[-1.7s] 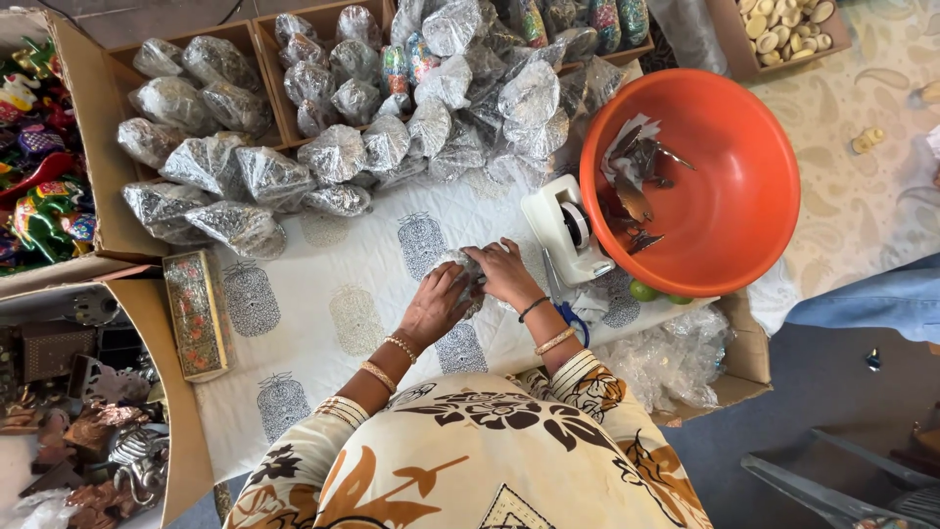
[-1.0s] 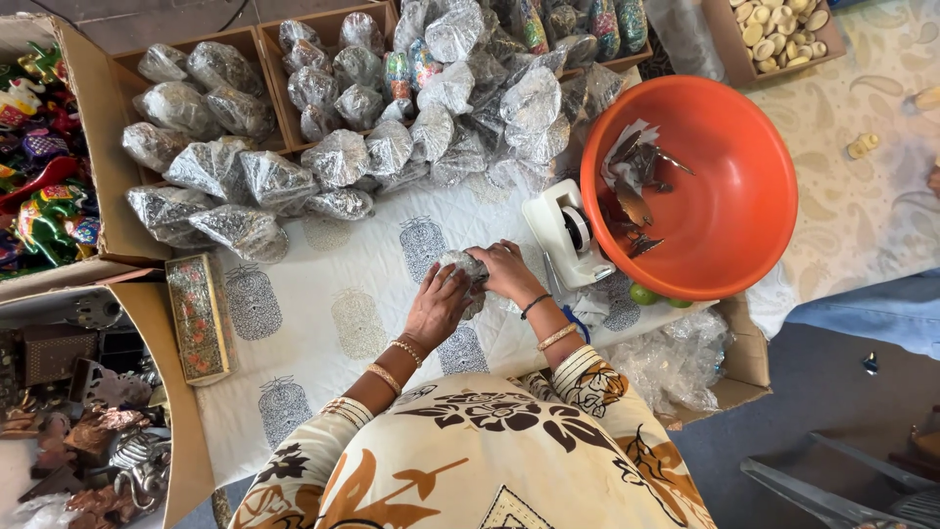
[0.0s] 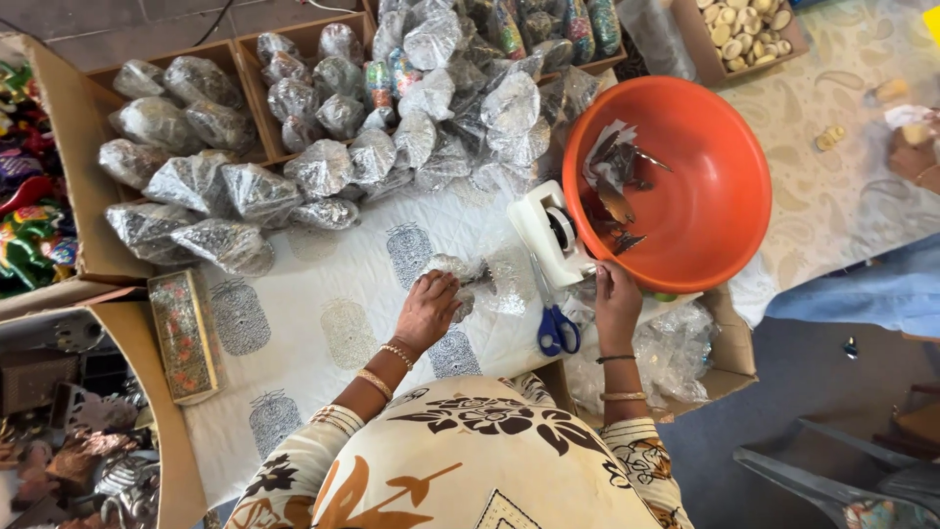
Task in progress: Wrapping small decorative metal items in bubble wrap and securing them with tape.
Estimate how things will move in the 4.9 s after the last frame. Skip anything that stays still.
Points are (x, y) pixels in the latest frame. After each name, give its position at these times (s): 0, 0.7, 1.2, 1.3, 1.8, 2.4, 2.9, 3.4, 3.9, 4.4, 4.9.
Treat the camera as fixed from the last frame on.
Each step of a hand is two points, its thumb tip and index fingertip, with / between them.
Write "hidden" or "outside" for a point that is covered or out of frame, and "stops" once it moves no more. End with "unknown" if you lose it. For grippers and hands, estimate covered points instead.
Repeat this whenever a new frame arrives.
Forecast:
right hand: (597, 267)/(597, 263) (582, 267)/(590, 267) (595, 277)/(598, 277) (597, 282)/(600, 282) (589, 281)/(589, 283) (554, 302)/(553, 302) (471, 299)/(467, 286) (468, 289)/(476, 274) (470, 285)/(472, 266) (471, 288)/(473, 282) (469, 285)/(473, 284)

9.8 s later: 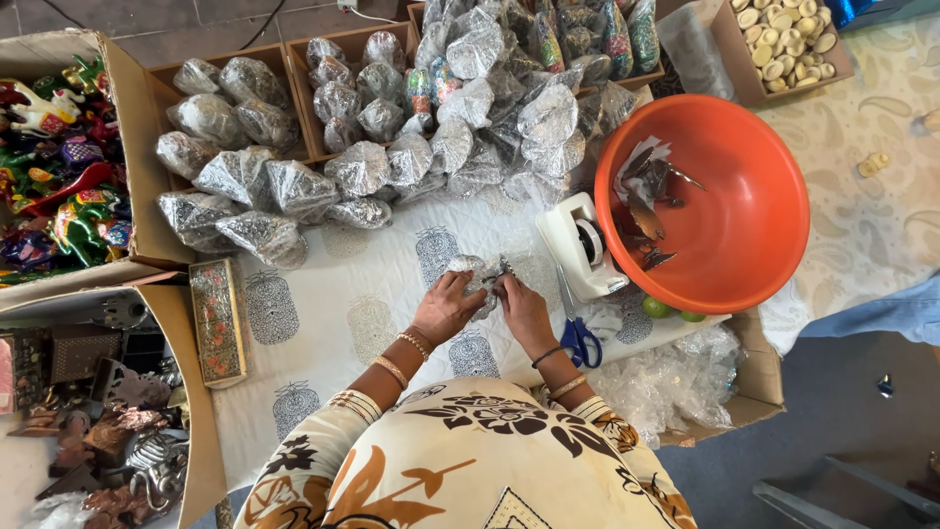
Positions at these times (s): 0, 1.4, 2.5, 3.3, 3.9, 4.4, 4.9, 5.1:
right hand: (497, 291)/(502, 287) (491, 296)/(484, 283) (483, 293)/(488, 288) (624, 288)/(626, 277) (612, 287)/(618, 285) (627, 304)/(630, 303) (610, 295)/(613, 296) (610, 296)/(614, 296)

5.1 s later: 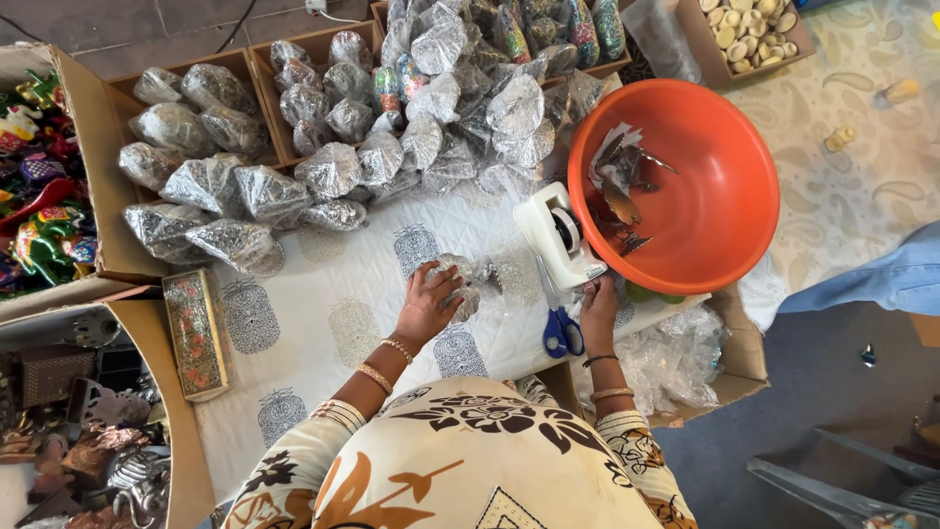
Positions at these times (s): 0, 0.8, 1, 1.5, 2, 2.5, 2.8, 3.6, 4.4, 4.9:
left hand: (460, 299)/(461, 281) (460, 300)/(459, 280) (459, 301)/(458, 280) (458, 304)/(457, 281) (458, 304)/(460, 278) (462, 307)/(460, 283) (460, 307)/(461, 287) (461, 305)/(459, 283) (461, 305)/(459, 285) (464, 293)/(445, 253)
right hand: (589, 283)/(593, 282) (512, 298)/(518, 296) (511, 274)/(511, 276) (464, 290)/(470, 287) (460, 286)/(471, 281) (465, 294)/(474, 286) (465, 294)/(474, 281) (470, 295)/(475, 278) (470, 295)/(485, 285) (469, 303)/(473, 295)

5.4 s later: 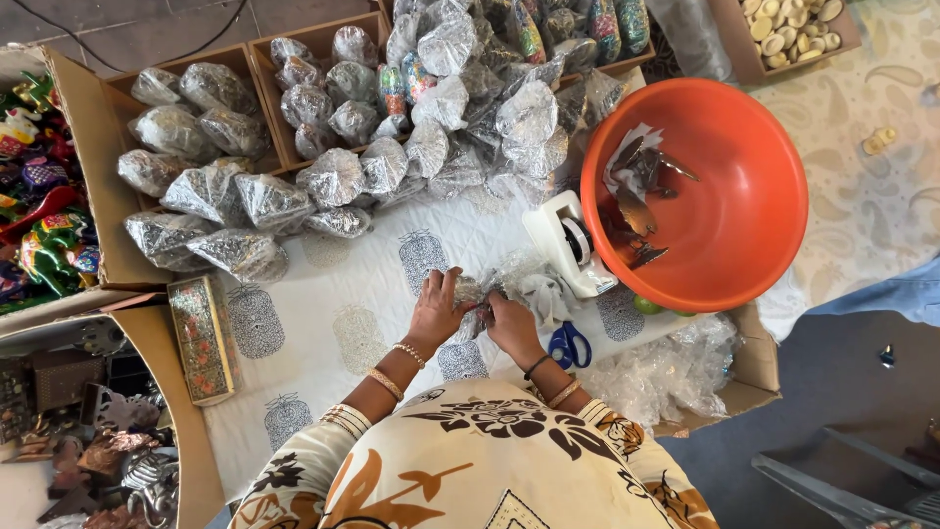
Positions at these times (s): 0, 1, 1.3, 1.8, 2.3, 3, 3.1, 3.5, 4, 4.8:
small metal ornament in bubble wrap: (472, 301) (471, 288) (478, 288) (475, 282) (475, 285) (481, 282) stops
left hand: (470, 305)/(459, 269) (471, 292)/(454, 261) (474, 298)/(474, 269) (478, 298)/(475, 276) (483, 300)/(475, 283) (479, 295)/(467, 271) (480, 295)/(464, 268) (482, 298)/(470, 274) (484, 299)/(472, 279) (485, 304)/(482, 299)
right hand: (484, 313)/(489, 305) (495, 310)/(510, 284) (502, 304)/(508, 288) (492, 278)/(496, 253) (487, 261)/(499, 217) (512, 280)/(514, 254) (517, 290)/(512, 268) (507, 278)/(494, 263) (510, 281)/(494, 265) (515, 251)/(513, 244)

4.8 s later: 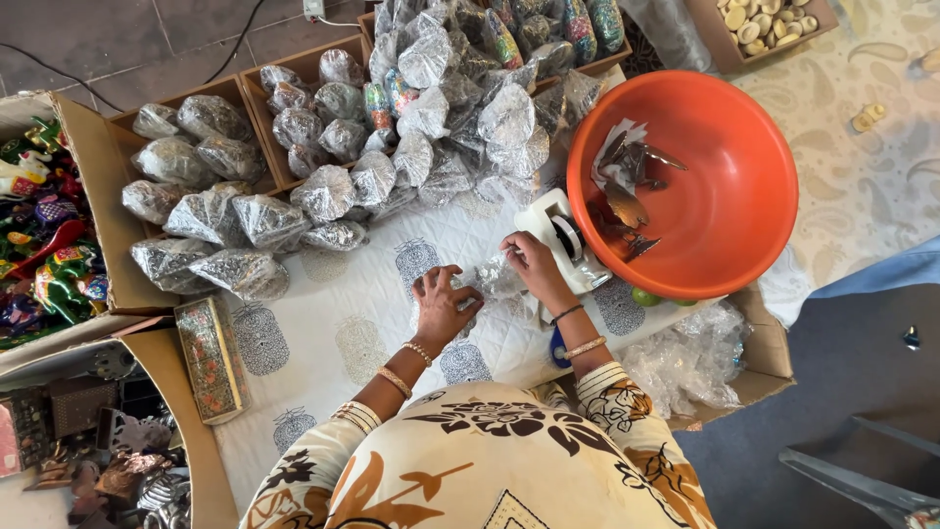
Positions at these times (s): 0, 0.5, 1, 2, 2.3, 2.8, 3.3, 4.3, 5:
small metal ornament in bubble wrap: (479, 287) (479, 287) (477, 289) (477, 288) (478, 292) (479, 292) (479, 290) (477, 289) (465, 313)
left hand: (481, 309)/(478, 304) (480, 307)/(477, 299) (480, 305)/(466, 284) (481, 305)/(461, 276) (478, 304)/(469, 278) (480, 311)/(470, 296) (484, 326)/(477, 293) (486, 324)/(480, 295) (459, 296)/(462, 271)
right hand: (507, 254)/(504, 247) (506, 252)/(499, 252) (491, 279)/(487, 270) (493, 275)/(483, 263) (512, 311)/(500, 300) (485, 300)/(499, 285) (485, 301)/(505, 259) (500, 288)/(500, 266) (485, 295)/(483, 275)

